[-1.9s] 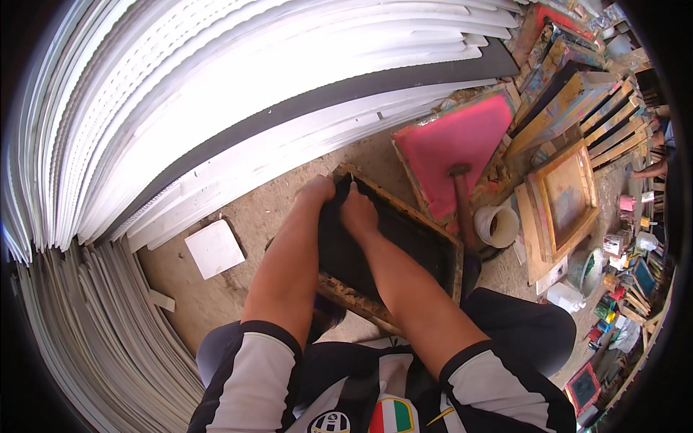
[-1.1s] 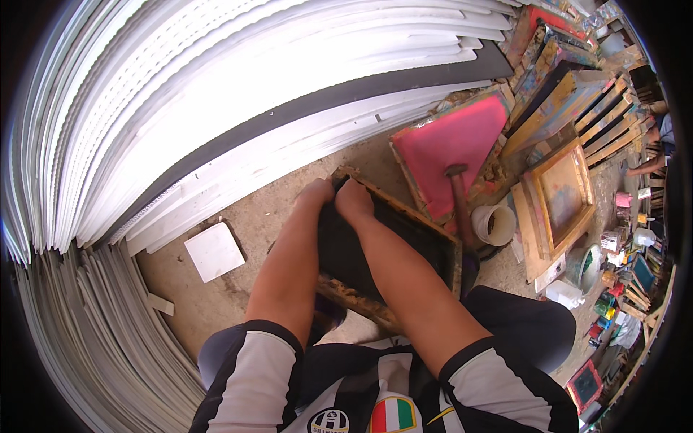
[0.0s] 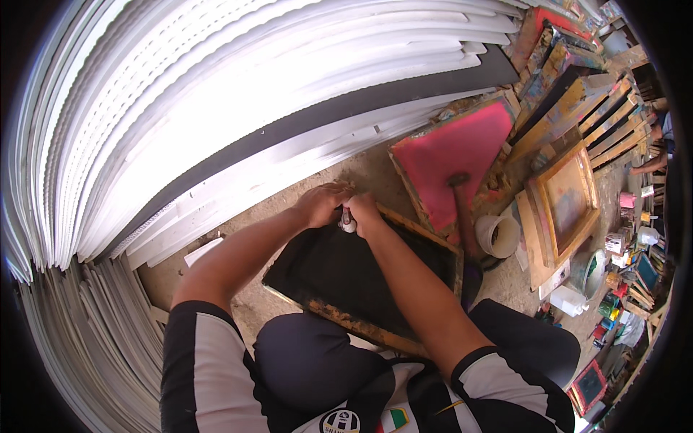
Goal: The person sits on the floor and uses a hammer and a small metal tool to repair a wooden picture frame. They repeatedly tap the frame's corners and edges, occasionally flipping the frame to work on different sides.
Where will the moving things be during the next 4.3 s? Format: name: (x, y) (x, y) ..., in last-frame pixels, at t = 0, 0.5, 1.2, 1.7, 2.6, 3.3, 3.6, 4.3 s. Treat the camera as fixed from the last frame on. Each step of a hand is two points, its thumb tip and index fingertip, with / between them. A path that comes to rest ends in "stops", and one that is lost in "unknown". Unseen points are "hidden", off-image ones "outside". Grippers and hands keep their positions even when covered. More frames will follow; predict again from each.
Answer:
red-handled screwdriver: (348, 218) (348, 214) (329, 213) (324, 207) stops
hammer with wooden handle: (463, 209) (463, 209) (460, 204) (467, 194) (339, 263) (359, 233) (361, 239) (344, 265)
left hand: (341, 211)/(351, 195) (344, 212)/(348, 203) (340, 205)/(334, 204) stops
right hand: (344, 201)/(347, 199) (347, 207)/(355, 207) (443, 186)/(458, 185) (459, 190)/(472, 186) (344, 263)/(331, 237) (347, 243)/(341, 219) (351, 245)/(345, 224) (346, 256)/(341, 235)

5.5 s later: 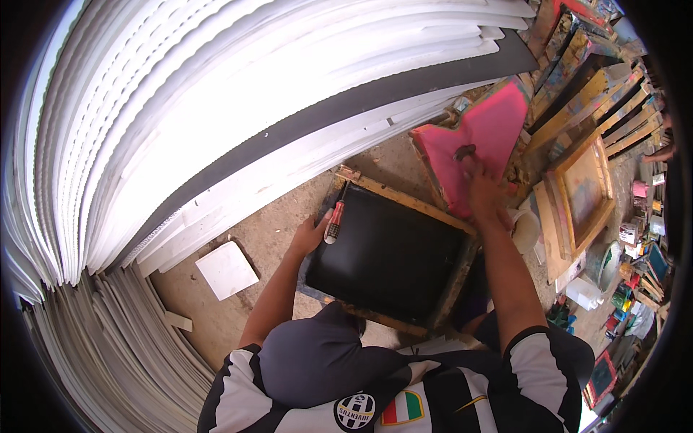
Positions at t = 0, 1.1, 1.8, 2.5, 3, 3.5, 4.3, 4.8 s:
wooden frame with black screen: (388, 254) (414, 265) (417, 265) (409, 265) (416, 266) (419, 267) (410, 268) (413, 266)
red-handled screwdriver: (336, 216) (344, 228) (353, 223) (358, 191) (353, 226) (353, 232) (358, 246) (355, 241)
hammer with wooden handle: (476, 176) (468, 174) (468, 174) (468, 174) (468, 174) (468, 174) (468, 174) (458, 160)
left hand: (330, 217)/(318, 215) (337, 231)/(348, 251) (337, 232)/(343, 237) (352, 260)/(336, 224) (341, 239)/(335, 229) (350, 240)/(355, 219) (349, 247)/(361, 230) (354, 240)/(353, 231)
right hand: (467, 177)/(480, 166) (343, 231)/(359, 221) (352, 243)/(358, 231) (352, 198)/(356, 197) (354, 247)/(360, 229) (351, 232)/(359, 226) (417, 183)/(428, 168) (461, 171)/(469, 154)

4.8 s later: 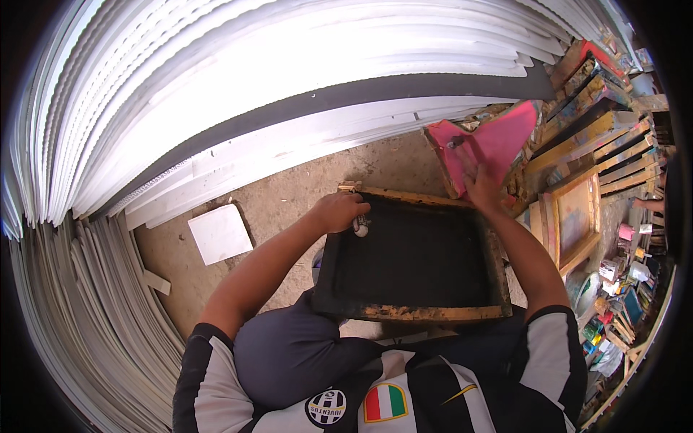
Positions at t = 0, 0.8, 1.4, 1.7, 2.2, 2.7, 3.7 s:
red-handled screwdriver: (360, 223) (354, 220) (354, 220) (355, 219) (356, 220) (355, 212) (352, 207)
hammer with wooden handle: (469, 165) (391, 249) (394, 264) (392, 250) (395, 228) (465, 161) (471, 168)
left hand: (359, 221)/(359, 213) (357, 216)/(356, 211) (351, 213)/(356, 208) (350, 214)/(357, 209) (351, 214)/(360, 210) (345, 208)/(344, 178) (338, 210)/(339, 220)
right hand: (467, 176)/(477, 163) (393, 256)/(395, 245) (392, 258)/(397, 253) (395, 249)/(398, 246) (396, 236)/(397, 232) (452, 168)/(459, 151) (350, 213)/(358, 210)

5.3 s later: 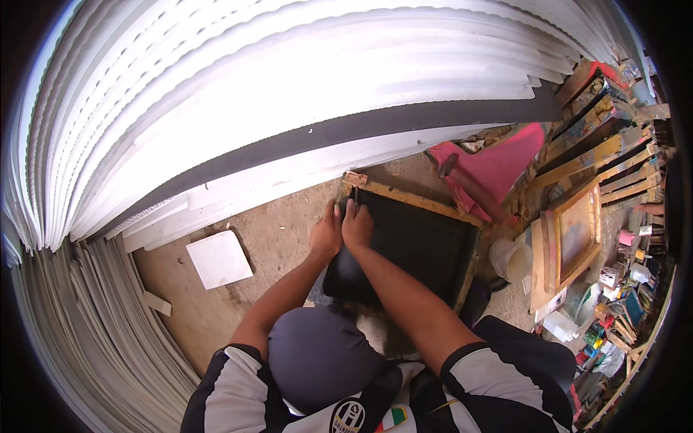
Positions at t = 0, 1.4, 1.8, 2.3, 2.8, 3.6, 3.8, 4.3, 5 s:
red-handled screwdriver: (355, 204) (358, 204) (361, 206) (362, 202) (358, 200) (361, 202) (360, 202) (361, 213) (407, 196)
left hand: (338, 210)/(332, 198) (340, 196)/(334, 202) stops
right hand: (350, 199)/(353, 211) (349, 198)/(356, 211) (348, 197)/(356, 207) (351, 202)/(355, 208) (353, 196)/(354, 210) (353, 201)/(357, 208) (351, 199)/(355, 207) (353, 188)/(352, 199) (407, 208)/(414, 202)

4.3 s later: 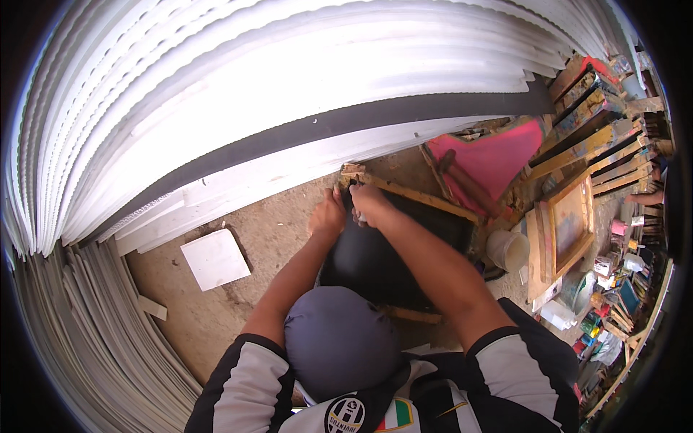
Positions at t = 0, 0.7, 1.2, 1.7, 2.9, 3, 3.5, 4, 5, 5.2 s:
wooden frame with black screen: (394, 247) (392, 247) (387, 245) (385, 261) (407, 284) (407, 284) (404, 283) (421, 273) (426, 292) (414, 292)
red-handled screwdriver: (358, 208) (404, 190) (380, 164) (389, 163) (454, 203) stops
small broken piece of wood: hidden hidden (359, 163) (369, 163) (445, 181) (442, 177) (485, 138) (498, 183) hidden hidden
left hand: (338, 190)/(331, 197) (339, 189)/(331, 195) (345, 190)/(330, 194) (358, 197)/(334, 195) (427, 218)/(393, 201) (425, 217)/(391, 201) (419, 212)/(386, 195) (421, 197)/(382, 194) (422, 221)/(394, 218) (416, 223)/(386, 217)
right hand: (350, 183)/(350, 194) (405, 202)/(412, 195) (382, 170)/(389, 154) (373, 158)/(380, 167) (467, 190)/(468, 179) (464, 190)/(464, 187) (488, 159)/(490, 154) (495, 184)/(491, 186) (442, 206)/(462, 195) (427, 200)/(443, 197)

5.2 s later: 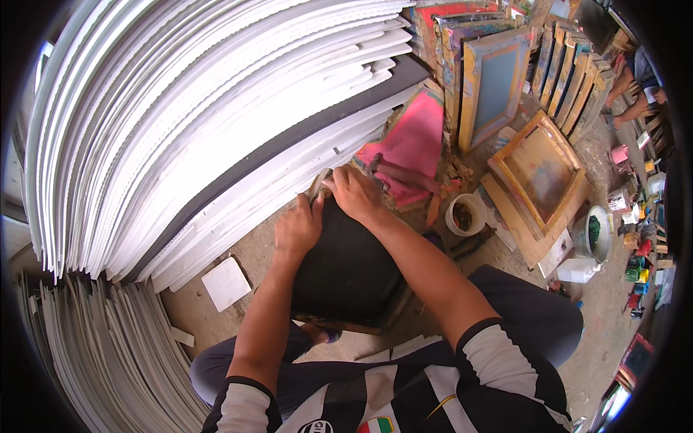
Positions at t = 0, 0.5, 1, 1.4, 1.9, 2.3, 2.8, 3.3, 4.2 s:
red-handled screwdriver: (370, 186) (370, 186) (363, 181) (324, 208) (313, 224) (311, 218) (316, 214) (317, 221) (312, 211)
left hand: (320, 200)/(305, 204) (307, 206)/(295, 214) (302, 205)/(294, 215) (301, 202)/(295, 214) (308, 195)/(299, 207) (306, 195)/(297, 206) (311, 194)/(301, 202) (313, 189)/(302, 202) (310, 202)/(309, 197)
right hand: (325, 183)/(338, 178) (380, 189)/(379, 177) (372, 191)/(374, 180) (340, 224)/(341, 209) (333, 222)/(331, 210) (319, 212)/(323, 217) (326, 209)/(329, 216) (338, 206)/(327, 214) (315, 209)/(320, 214)

